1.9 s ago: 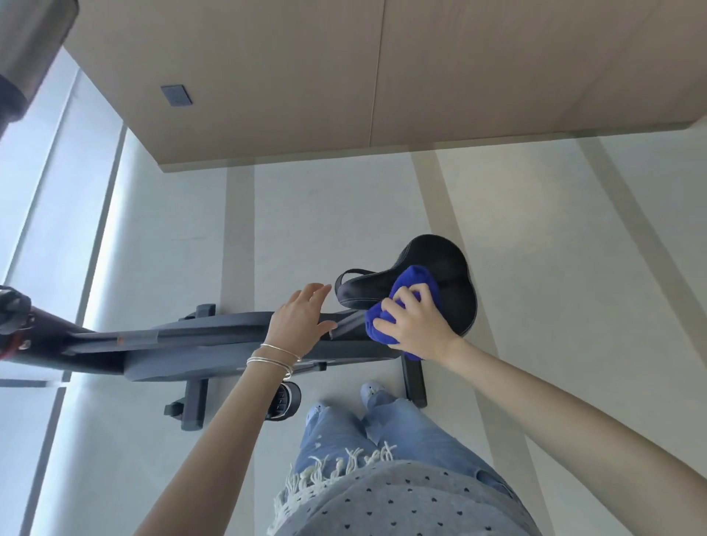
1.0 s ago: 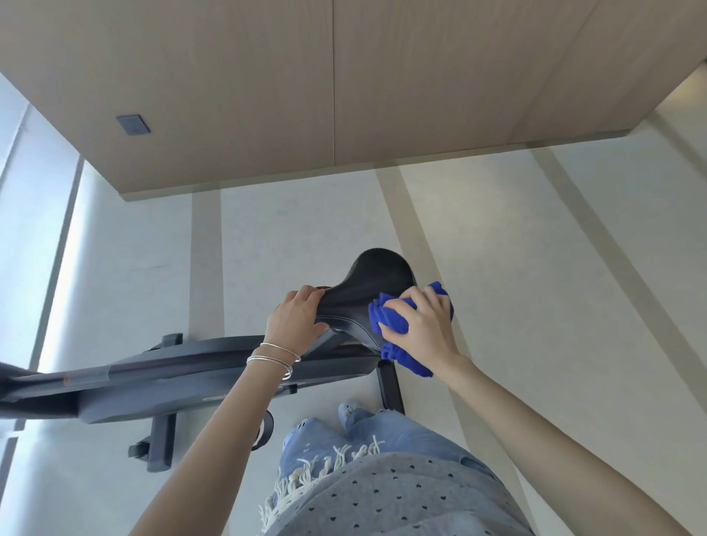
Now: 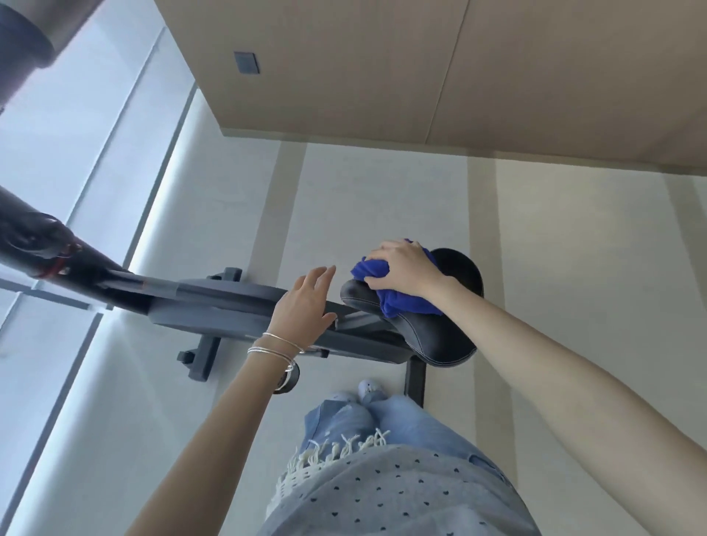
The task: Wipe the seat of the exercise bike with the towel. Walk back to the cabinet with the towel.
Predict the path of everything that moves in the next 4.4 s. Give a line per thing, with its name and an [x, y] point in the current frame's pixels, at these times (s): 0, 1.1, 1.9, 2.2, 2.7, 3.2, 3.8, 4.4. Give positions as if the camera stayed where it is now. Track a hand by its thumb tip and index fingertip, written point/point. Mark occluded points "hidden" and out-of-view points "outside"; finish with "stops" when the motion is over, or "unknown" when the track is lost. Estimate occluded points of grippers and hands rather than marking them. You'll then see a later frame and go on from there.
blue towel: [395, 283] [444, 338] [447, 303] [447, 316] [452, 387] outside outside outside
left hand: [335, 311]/[332, 264] [379, 314]/[387, 278] [380, 312]/[389, 278] [380, 314]/[389, 277] [425, 343]/[449, 318] [524, 491]/[561, 481] outside outside
right hand: [367, 279]/[368, 267] [414, 336]/[431, 331] [425, 304]/[438, 285] [417, 336]/[425, 315] [431, 411]/[440, 385] outside outside outside

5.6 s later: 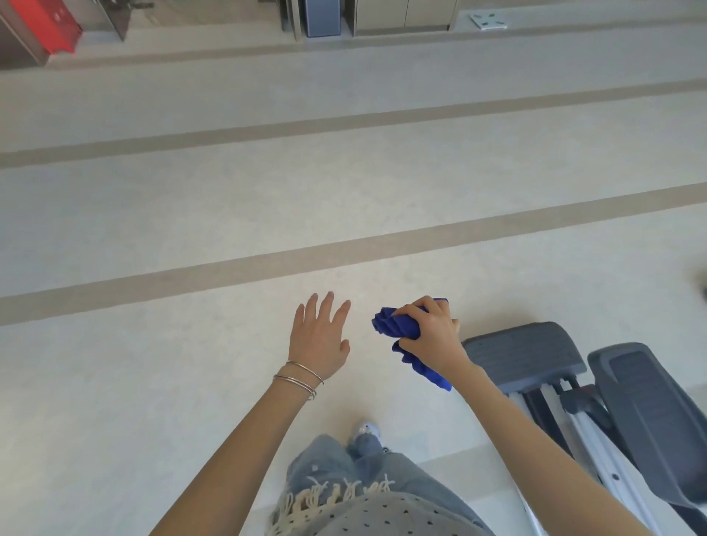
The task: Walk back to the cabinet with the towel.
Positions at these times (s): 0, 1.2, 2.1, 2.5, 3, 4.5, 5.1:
blue towel: [411, 336] [440, 157] [462, 73] [454, 29] [445, 8] outside outside
left hand: [346, 335]/[346, 294] [391, 153]/[387, 140] [424, 77]/[417, 70] [422, 34]/[417, 27] [416, 11]/[412, 5] outside outside
right hand: [399, 340]/[393, 317] [433, 161]/[429, 150] [460, 76]/[451, 65] [452, 33]/[448, 23] [442, 9]/[440, 3] outside outside

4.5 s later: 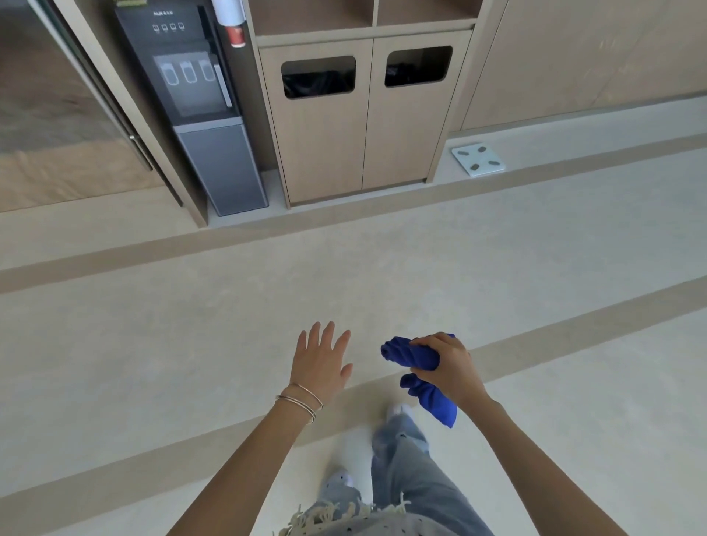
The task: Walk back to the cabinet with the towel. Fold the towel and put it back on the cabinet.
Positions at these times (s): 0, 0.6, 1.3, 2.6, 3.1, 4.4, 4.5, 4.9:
blue towel: [421, 368] [443, 215] [413, 124] [367, 36] [337, 10] [339, 19] [338, 16] outside
left hand: [349, 359]/[346, 325] [401, 219]/[394, 197] [380, 122]/[376, 106] [347, 42]/[339, 30] [319, 18]/[314, 5] [327, 13]/[322, 10] [327, 14]/[323, 9] outside
right hand: [413, 371]/[411, 349] [438, 216]/[433, 203] [408, 124]/[405, 114] [366, 36]/[359, 28] [333, 10]/[328, 1] [338, 2]/[335, 0] outside outside

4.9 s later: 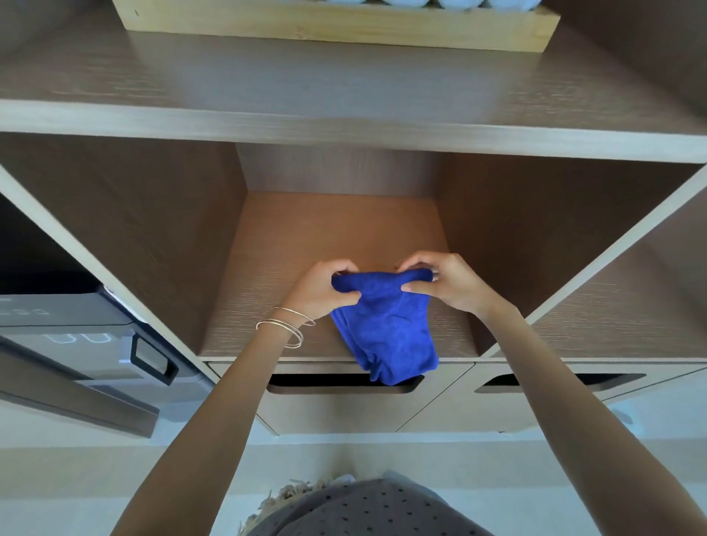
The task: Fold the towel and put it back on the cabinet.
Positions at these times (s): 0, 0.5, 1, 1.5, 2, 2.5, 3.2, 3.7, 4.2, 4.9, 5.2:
blue towel: [386, 324] [373, 254] [366, 303] [370, 317] [369, 331] [370, 332] [372, 329] [371, 328] [370, 319] stops
left hand: [356, 296]/[360, 286] [346, 235]/[354, 221] [337, 331]/[347, 327] [359, 340]/[365, 325] [350, 291]/[350, 281] [356, 295]/[361, 279] [364, 287]/[354, 285] [350, 286]/[347, 283] [342, 273]/[334, 265] [335, 346]/[329, 346] [311, 336]/[306, 338]
right hand: [403, 289]/[397, 276] [408, 238]/[398, 221] [396, 337]/[390, 328] [396, 334]/[388, 332] [391, 298]/[391, 295] [396, 286]/[398, 289] [396, 284]/[403, 283] [412, 283]/[410, 284] [423, 283]/[421, 284] [412, 354]/[416, 347] [419, 352]/[446, 345]

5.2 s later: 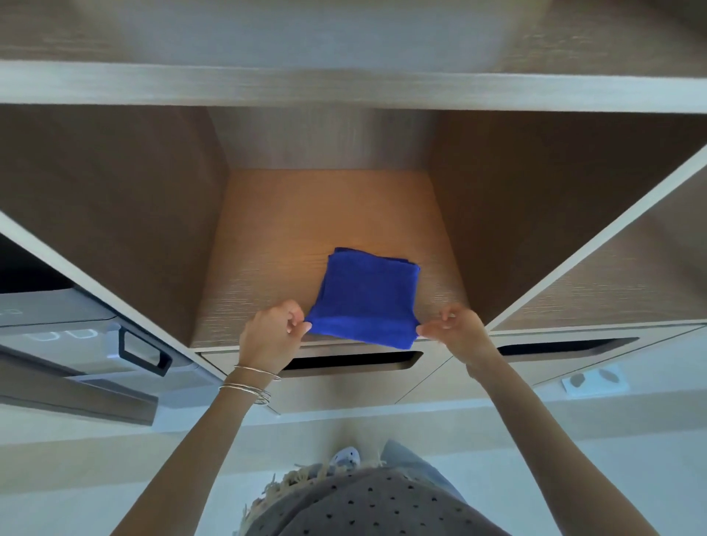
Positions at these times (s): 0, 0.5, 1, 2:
blue towel: [367, 298] [371, 293] [381, 274] [403, 209]
left hand: [306, 320]/[301, 323] [358, 312]/[364, 282] [362, 294]/[370, 265] [394, 237]/[398, 212]
right hand: [418, 331]/[445, 322] [377, 314]/[380, 285] [392, 302]/[387, 276] [424, 242]/[421, 213]

